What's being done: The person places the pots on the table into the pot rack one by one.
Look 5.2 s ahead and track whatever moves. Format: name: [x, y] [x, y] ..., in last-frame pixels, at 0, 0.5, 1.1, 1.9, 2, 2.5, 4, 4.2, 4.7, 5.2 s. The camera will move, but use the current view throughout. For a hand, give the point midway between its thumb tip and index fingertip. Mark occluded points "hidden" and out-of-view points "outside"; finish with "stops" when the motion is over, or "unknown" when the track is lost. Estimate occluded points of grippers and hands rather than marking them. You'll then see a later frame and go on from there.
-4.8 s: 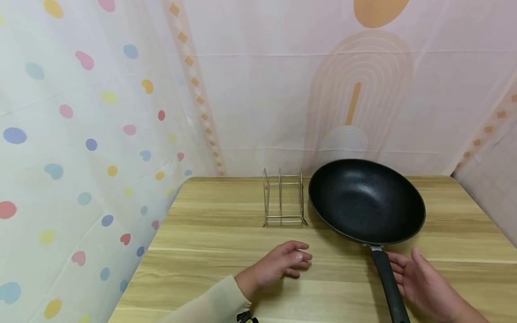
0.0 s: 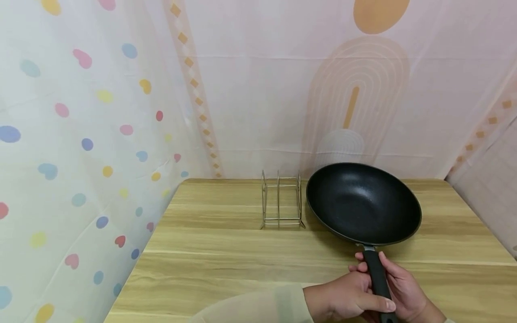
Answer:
black wok with long handle: [364, 207] [366, 207] [378, 196] [382, 186] [382, 184] [381, 175] [362, 152] [358, 149] [352, 144] [348, 140]
left hand: [380, 301] [380, 299] [380, 302] [377, 299] [376, 299] [372, 293] [358, 281] [355, 278] [351, 275] [347, 272]
right hand: [355, 251] [356, 251] [361, 248] [362, 242] [362, 241] [360, 235] [344, 220] [340, 218] [332, 216] [327, 214]

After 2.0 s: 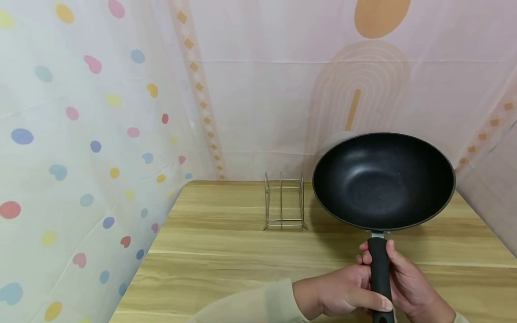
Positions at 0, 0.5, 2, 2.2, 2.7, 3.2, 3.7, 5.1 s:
black wok with long handle: [384, 185] [383, 175] [364, 153] [360, 150] [353, 146] [349, 142] [343, 139] [329, 137]
left hand: [378, 298] [375, 292] [360, 280] [358, 277] [353, 274] [349, 271] [341, 268] [319, 266]
right hand: [364, 240] [362, 235] [346, 220] [342, 218] [334, 215] [329, 214] [322, 212] [304, 210]

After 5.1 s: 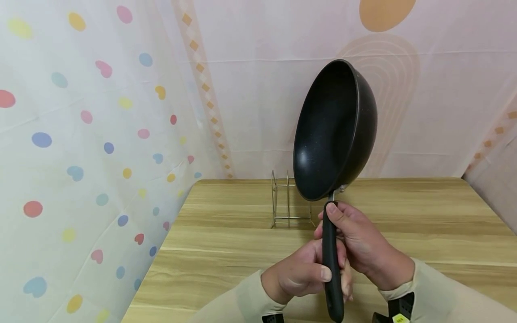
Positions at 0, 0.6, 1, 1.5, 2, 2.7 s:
black wok with long handle: [334, 135] [326, 136] [326, 138] [324, 138] [319, 137] [314, 141]
left hand: [324, 265] [314, 265] [309, 264] [304, 265] [297, 267] [291, 267]
right hand: [310, 209] [302, 210] [298, 210] [295, 211] [290, 212] [284, 215]

